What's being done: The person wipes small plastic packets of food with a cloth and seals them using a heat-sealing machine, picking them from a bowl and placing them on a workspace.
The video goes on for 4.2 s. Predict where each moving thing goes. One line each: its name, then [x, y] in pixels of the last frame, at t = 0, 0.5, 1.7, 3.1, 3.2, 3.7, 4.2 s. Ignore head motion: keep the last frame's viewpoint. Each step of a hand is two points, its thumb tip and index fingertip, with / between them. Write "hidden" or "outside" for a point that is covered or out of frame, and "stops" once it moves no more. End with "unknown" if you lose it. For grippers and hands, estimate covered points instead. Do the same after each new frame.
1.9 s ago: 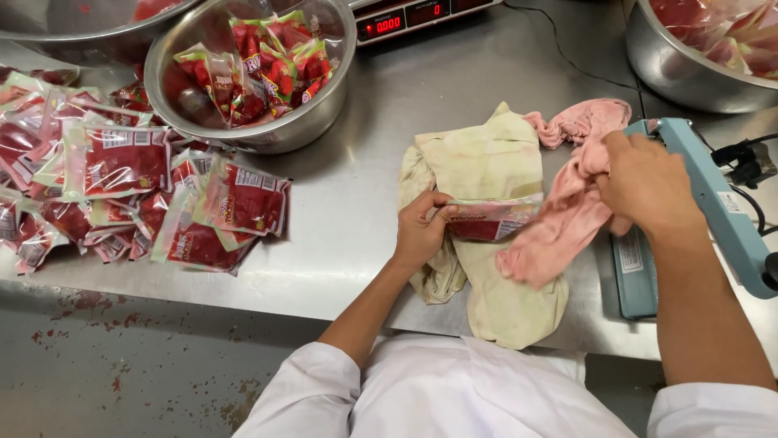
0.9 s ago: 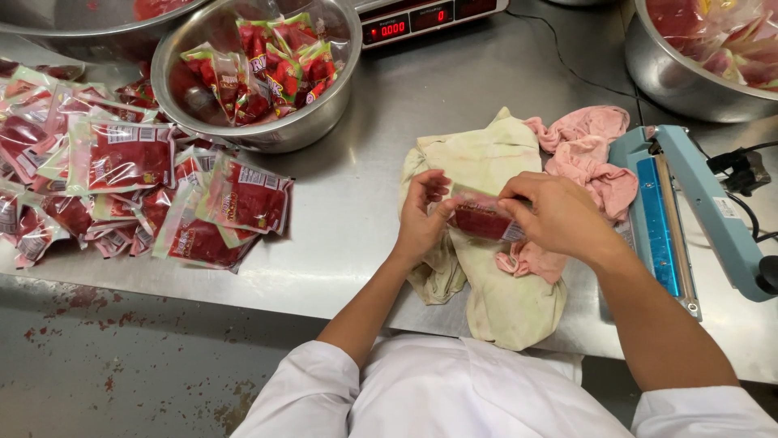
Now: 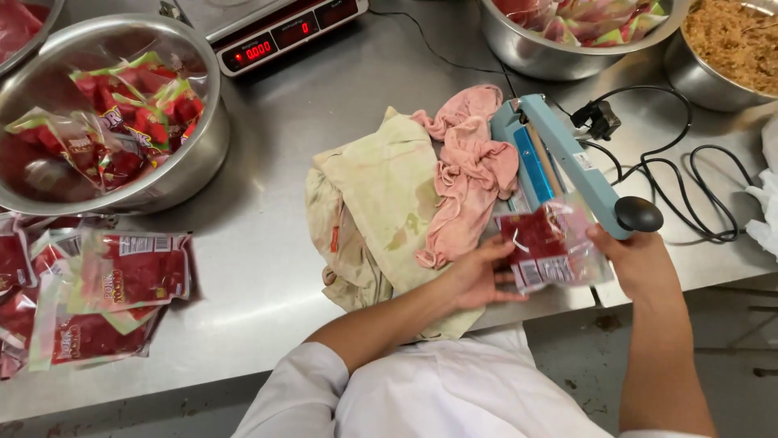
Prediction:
red food packet: [550, 245] [528, 186] [519, 185] [517, 186] [517, 186] [521, 178] [518, 168]
left hand: [514, 247]/[518, 236] [508, 191]/[493, 176] [495, 178]/[490, 176] [497, 177]/[491, 174] [497, 177]/[492, 174] [508, 173]/[497, 163] [512, 158]/[498, 148]
right hand: [589, 225]/[599, 239] [558, 172]/[550, 164] [592, 228]/[593, 222] [602, 212]/[595, 210] [592, 223]/[585, 221] [592, 228]/[587, 225] [605, 193]/[596, 187]

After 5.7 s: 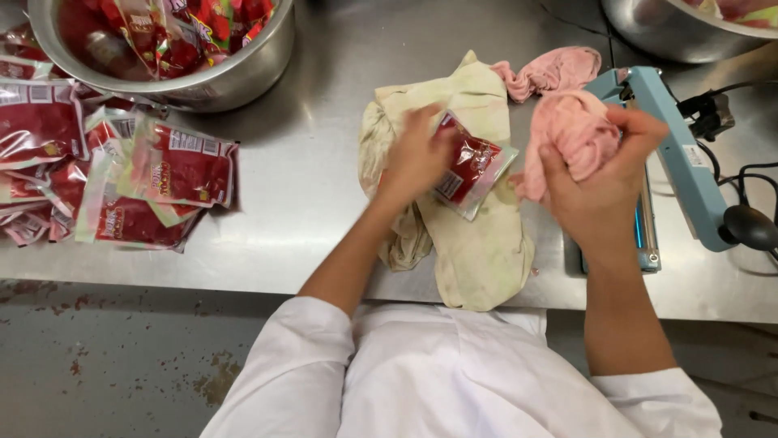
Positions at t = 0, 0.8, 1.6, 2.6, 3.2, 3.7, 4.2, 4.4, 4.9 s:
red food packet: [468, 164] [484, 159] [452, 162] [446, 160] stops
pink wiping cloth: [571, 136] [436, 137] [504, 151] [516, 176] [515, 166] [554, 163] [535, 170] [535, 182] [529, 171]
left hand: [449, 128]/[443, 106] [395, 172]/[393, 176] [402, 171]/[397, 177] [400, 170]/[394, 177] [400, 170]/[393, 174] [464, 202]/[459, 196] [459, 196]/[456, 197] [461, 186]/[454, 194] [451, 211]/[451, 208]
right hand: [553, 147]/[613, 120] [407, 194]/[405, 159] [501, 174]/[502, 151] [484, 201]/[465, 184] [495, 198]/[481, 185] [532, 204]/[516, 180] [509, 207]/[499, 176] [492, 216]/[477, 196] [496, 190]/[481, 182]

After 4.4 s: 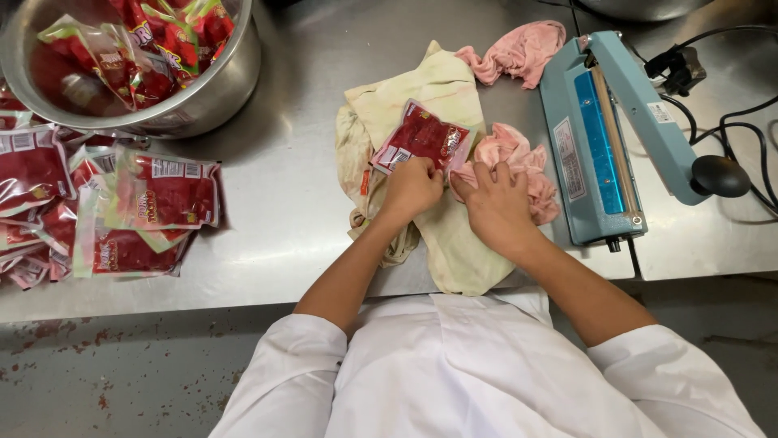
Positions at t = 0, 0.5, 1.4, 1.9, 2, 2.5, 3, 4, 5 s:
red food packet: [424, 141] [421, 147] [424, 147] [427, 148] [425, 147] [424, 145] [411, 160] [424, 151] [417, 162]
pink wiping cloth: [513, 161] [506, 151] [509, 150] [508, 145] [500, 140] [498, 145] [446, 117] [490, 140] [506, 124]
left hand: [440, 175]/[435, 184] [433, 200]/[433, 198] [437, 205]/[436, 205] [437, 205]/[438, 204] [437, 205]/[437, 204] [438, 204]/[436, 204] [372, 149]/[366, 162] [375, 164]/[370, 173] [429, 161]/[427, 132]
right hand: [474, 200]/[458, 183] [474, 174]/[459, 168] [486, 171]/[469, 164] [488, 170]/[493, 151] [491, 169]/[489, 142] [483, 169]/[472, 154] [442, 140]/[409, 103] [463, 170]/[461, 157] [479, 136]/[480, 115]

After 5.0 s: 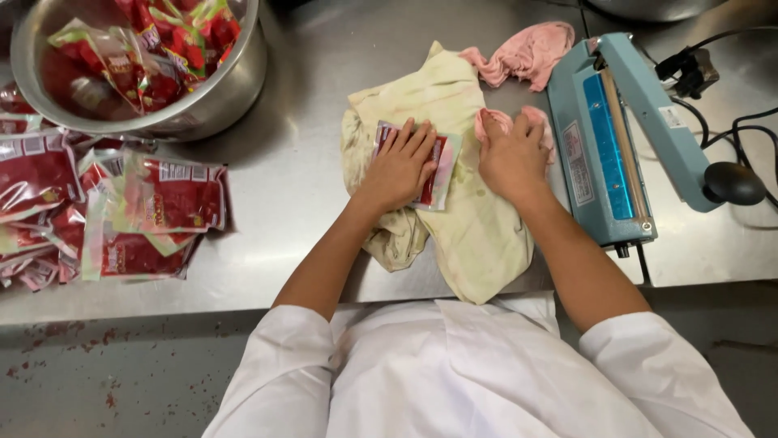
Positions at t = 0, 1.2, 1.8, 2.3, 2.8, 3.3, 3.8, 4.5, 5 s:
red food packet: [423, 164] [194, 169] stops
red food packet: hidden hidden hidden hidden hidden hidden hidden [128, 32] outside
pink wiping cloth: [513, 127] [498, 134] [500, 122] [501, 125] [500, 123] [503, 124] [503, 124] [498, 120] [497, 119]
left hand: [435, 163]/[433, 134] [93, 56]/[105, 52] [85, 47]/[93, 50] [108, 22]/[74, 2] [116, 43]/[101, 34] [108, 26]/[91, 26] [107, 47]/[82, 44] outside outside

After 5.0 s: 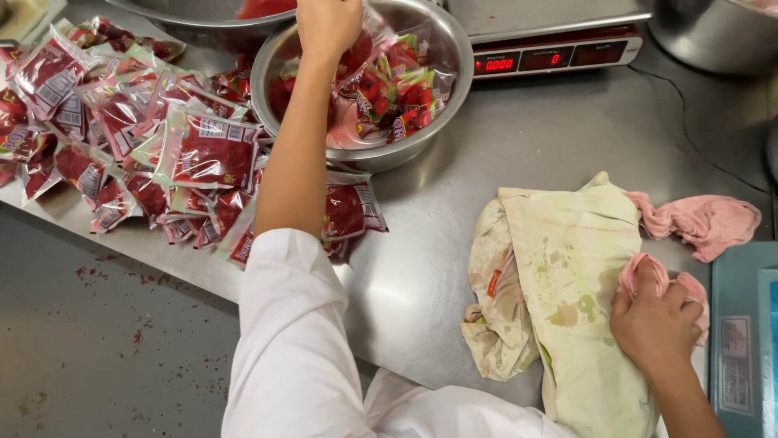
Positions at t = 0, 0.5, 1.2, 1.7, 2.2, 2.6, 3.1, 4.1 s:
red food packet: [362, 41] [556, 233] [592, 318] [599, 319] [589, 306] [579, 305] stops
pink wiping cloth: [659, 282] [719, 343] [719, 343] [719, 343] [719, 343] [719, 343] [719, 343] [710, 348]
left hand: [348, 1]/[344, 9] [558, 207]/[545, 209] [562, 308]/[575, 294] [582, 305]/[583, 299] [547, 267]/[550, 270] [531, 274]/[532, 273] [540, 265]/[541, 276] [539, 265]/[539, 277]
right hand: [621, 291]/[648, 262] [604, 247]/[607, 221] [637, 323]/[638, 322] [633, 323]/[634, 324] [656, 323]/[656, 325] [638, 317]/[640, 319] [636, 309]/[630, 311] outside

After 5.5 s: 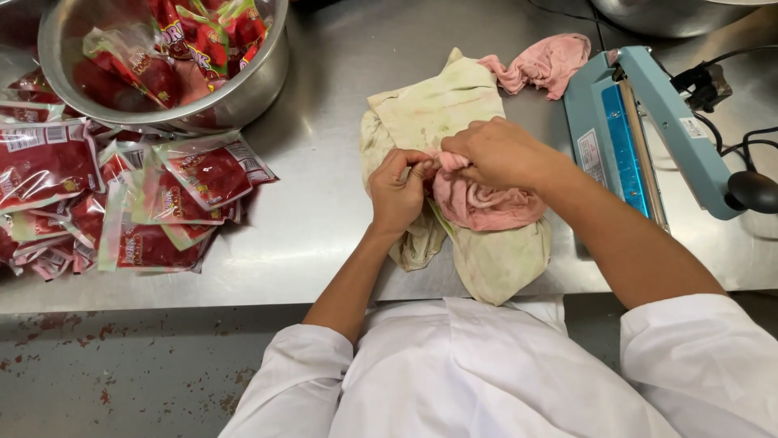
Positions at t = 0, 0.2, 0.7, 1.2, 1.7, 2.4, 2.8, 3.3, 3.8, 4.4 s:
red food packet: [430, 174] [443, 176] [439, 177] [423, 181] [459, 174] [423, 175] [460, 172] [455, 173] [582, 225] [603, 140]
pink wiping cloth: [486, 197] [495, 195] [487, 171] [481, 193] [538, 154] [475, 227] [512, 205] [542, 130] stops
left hand: [429, 157]/[429, 163] [426, 156]/[425, 160] [421, 155]/[422, 158] [419, 163]/[421, 164] [419, 159]/[418, 158] [423, 162]/[422, 163] [420, 157]/[419, 158] [419, 148]/[419, 149] [540, 226]/[547, 216] [582, 156]/[569, 138]
right hand: [459, 177]/[449, 154] [485, 172]/[476, 149] [461, 167]/[465, 108] [461, 178]/[450, 166] [543, 121]/[561, 93] [429, 188]/[429, 164] [524, 160]/[518, 134] [469, 157]/[477, 157] [637, 229]/[635, 245] [756, 99]/[726, 105]

